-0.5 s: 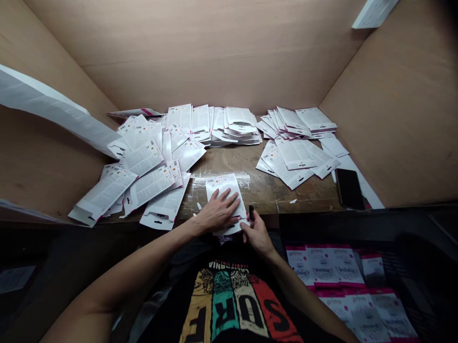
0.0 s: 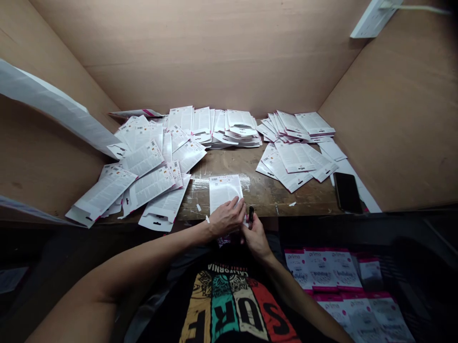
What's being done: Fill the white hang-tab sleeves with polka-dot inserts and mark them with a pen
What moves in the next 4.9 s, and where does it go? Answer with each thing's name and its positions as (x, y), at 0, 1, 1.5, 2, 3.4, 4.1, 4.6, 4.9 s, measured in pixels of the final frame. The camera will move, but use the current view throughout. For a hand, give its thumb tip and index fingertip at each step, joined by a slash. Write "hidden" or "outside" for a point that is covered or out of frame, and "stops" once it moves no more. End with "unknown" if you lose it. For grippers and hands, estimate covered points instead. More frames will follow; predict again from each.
black pen: (250, 216) (240, 216) (246, 211) (327, 191) (233, 192) (231, 204) (269, 196) (307, 178)
white hang-tab sleeve: (227, 200) (228, 194) (223, 196) (289, 164) stops
white hang-tab sleeve: (165, 205) (165, 205) (165, 205) (172, 206) (211, 193) (212, 191) (233, 192) (301, 153)
white hang-tab sleeve: hidden hidden hidden hidden (145, 204) (145, 204) (145, 204) (159, 201)
left hand: (243, 216)/(246, 206) (233, 231)/(231, 213) (230, 223)/(235, 214) (170, 226)/(163, 212) (217, 209)/(220, 202) (217, 210)/(217, 206) (216, 239)/(221, 221) (149, 214)/(161, 196)
right hand: (238, 219)/(243, 217) (245, 225)/(239, 211) (242, 212)/(246, 212) (311, 180)/(307, 186) (228, 198)/(228, 199) (228, 207)/(230, 203) (248, 203)/(250, 203) (290, 175)/(292, 179)

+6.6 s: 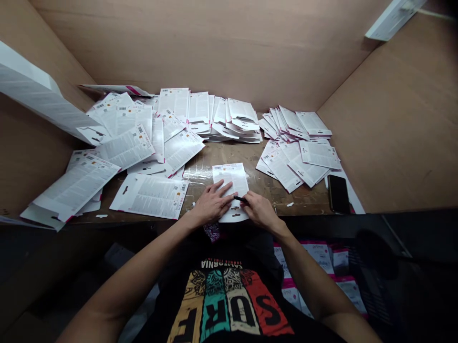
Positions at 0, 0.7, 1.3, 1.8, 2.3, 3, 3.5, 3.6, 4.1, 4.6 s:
black pen: (241, 199) (247, 210) (261, 198) (277, 193) (245, 199) (249, 195) (249, 196) (249, 196) (235, 205) (235, 206)
white hang-tab sleeve: (232, 191) (234, 192) (234, 195) (306, 156) stops
white hang-tab sleeve: (150, 195) (150, 195) (150, 195) (177, 203) (223, 189) (227, 187) (229, 188) (231, 188) (226, 189) (225, 187)
left hand: (231, 204)/(238, 196) (234, 223)/(227, 210) (230, 221)/(242, 208) (176, 216)/(172, 199) (225, 198)/(225, 191) (233, 202)/(233, 203) (233, 199)/(233, 201) (232, 203)/(232, 206) (223, 221)/(221, 205) (222, 218)/(223, 195)
right hand: (243, 203)/(242, 204) (243, 218)/(242, 211) (244, 204)/(250, 202) (267, 191)/(265, 194) (240, 203)/(236, 202) (243, 201)/(240, 200) (242, 202)/(240, 202) (242, 202)/(240, 202) (233, 216)/(230, 204) (236, 223)/(235, 208)

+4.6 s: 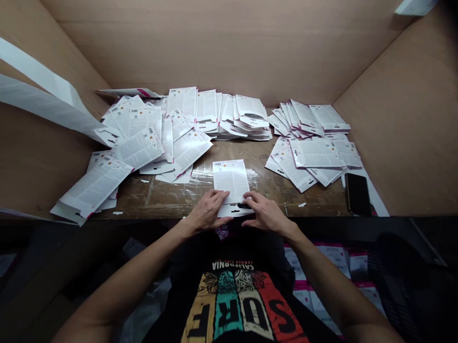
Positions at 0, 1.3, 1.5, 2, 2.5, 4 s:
black pen: (244, 206) (279, 189) (256, 199) (263, 178) (272, 174) (266, 198)
white hang-tab sleeve: (233, 188) (281, 160) stops
white hang-tab sleeve: (94, 188) (93, 192) (149, 186) (227, 184) (236, 184) (234, 195)
left hand: (231, 218)/(231, 195) (103, 188)/(83, 174) (137, 175)/(130, 167) (215, 170)/(220, 172) (220, 162)/(212, 147) (245, 194)/(245, 175)
right hand: (245, 223)/(243, 208) (268, 190)/(271, 190) (242, 203)/(243, 199) (241, 189)/(240, 179) (254, 185)/(247, 176) (253, 197)/(255, 200)

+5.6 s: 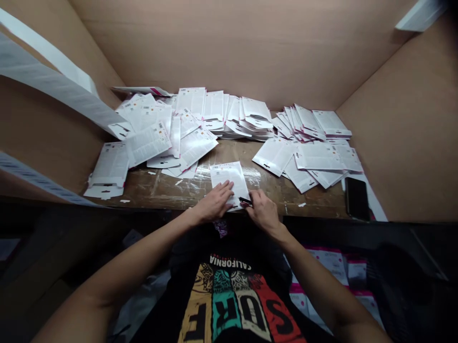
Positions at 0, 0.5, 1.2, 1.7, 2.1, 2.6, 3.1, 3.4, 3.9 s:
black pen: (245, 201) (251, 195) (260, 185) (267, 191) (267, 191) (269, 185) (261, 184) (262, 185) hidden
white hang-tab sleeve: (230, 187) (247, 179) (277, 165) stops
white hang-tab sleeve: (110, 168) (110, 168) (228, 196) (236, 188) stops
left hand: (234, 205)/(235, 198) (158, 175)/(162, 165) (228, 206)/(232, 192) (238, 197)/(242, 186) (239, 197)/(242, 186) (238, 196)/(241, 186) (239, 196)/(242, 186) (239, 197)/(242, 186) (236, 193)/(240, 186)

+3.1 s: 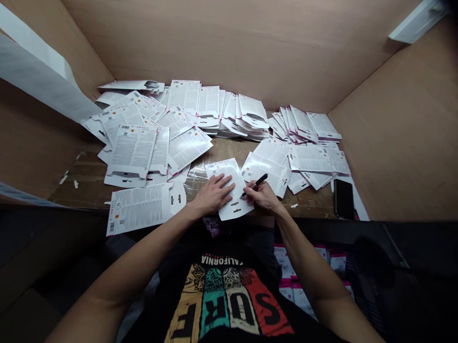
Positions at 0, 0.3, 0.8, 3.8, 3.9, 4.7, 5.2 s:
black pen: (255, 185) (256, 187) hidden hidden (290, 168) (263, 189) (259, 190)
white hang-tab sleeve: (146, 208) (146, 208) (146, 208) (200, 220) (228, 217) (234, 181) (234, 181)
left hand: (232, 198)/(235, 187) (231, 198)/(235, 187) (228, 195)/(233, 187) (210, 227)/(198, 208) (232, 224)/(227, 207) (241, 186)/(245, 174) (241, 185)/(243, 174)
right hand: (242, 189)/(247, 193) (247, 192)/(248, 197) (241, 233)/(240, 230) unknown

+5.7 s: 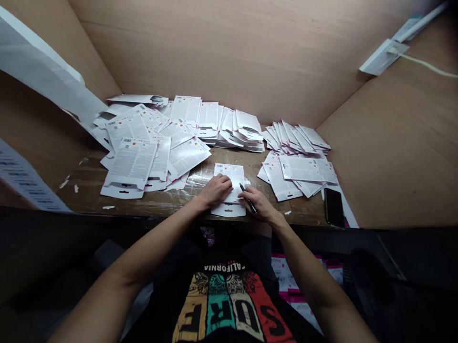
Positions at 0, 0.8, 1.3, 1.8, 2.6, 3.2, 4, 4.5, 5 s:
black pen: (248, 198) (239, 218) (251, 221) (249, 210) (247, 194) (230, 204) (233, 210) (257, 216) (295, 188)
white hang-tab sleeve: (229, 190) (223, 200) (230, 209) (271, 137) stops
white hang-tab sleeve: (130, 167) (130, 167) (130, 167) (166, 192) (222, 198) (220, 198) (221, 198) (228, 207) (303, 135)
left hand: (232, 189)/(232, 189) (221, 231)/(222, 211) (224, 238)/(230, 222) (163, 199)/(157, 186) (220, 204)/(221, 194) (218, 202)/(221, 194) (222, 227)/(225, 212) (228, 236)/(233, 219) (153, 209)/(158, 198)
right hand: (242, 199)/(238, 200) (232, 231)/(231, 219) (238, 219)/(242, 217) unknown

